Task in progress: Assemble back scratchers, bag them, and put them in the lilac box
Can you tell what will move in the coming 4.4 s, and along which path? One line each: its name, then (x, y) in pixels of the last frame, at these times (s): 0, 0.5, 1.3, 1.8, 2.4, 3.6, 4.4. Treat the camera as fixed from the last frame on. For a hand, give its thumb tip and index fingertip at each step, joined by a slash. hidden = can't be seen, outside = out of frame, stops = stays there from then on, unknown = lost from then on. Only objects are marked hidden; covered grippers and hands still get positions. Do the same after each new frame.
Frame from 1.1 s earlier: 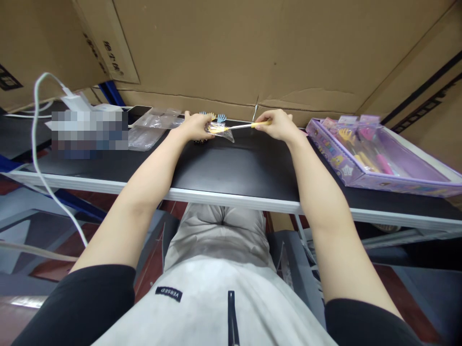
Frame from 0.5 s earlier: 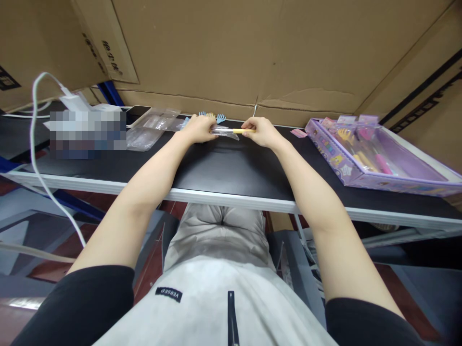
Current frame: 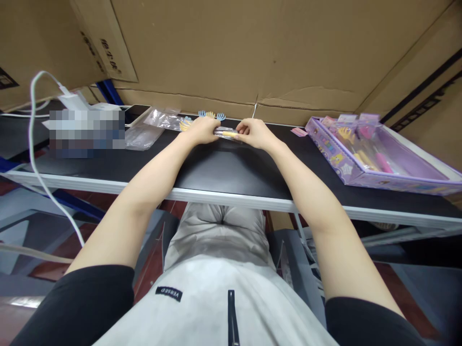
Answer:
yellow back scratcher: (211, 131) (207, 130) (202, 129) (202, 128) (213, 125) (238, 140) (241, 138)
clear plastic bag: (192, 125) (196, 126) (197, 127) (200, 127) (213, 125) (241, 139) (243, 139)
left hand: (215, 137)/(217, 134) (212, 135)/(214, 132) (215, 136)/(217, 134) (215, 135)/(219, 135) (223, 133)/(230, 135) (243, 146)/(252, 144) (234, 147)/(237, 138)
right hand: (230, 139)/(234, 135) (233, 139)/(242, 138) (226, 140)/(237, 140) (229, 145)/(238, 144) (228, 152)/(238, 152) (238, 133)/(240, 130) (246, 132)/(246, 128)

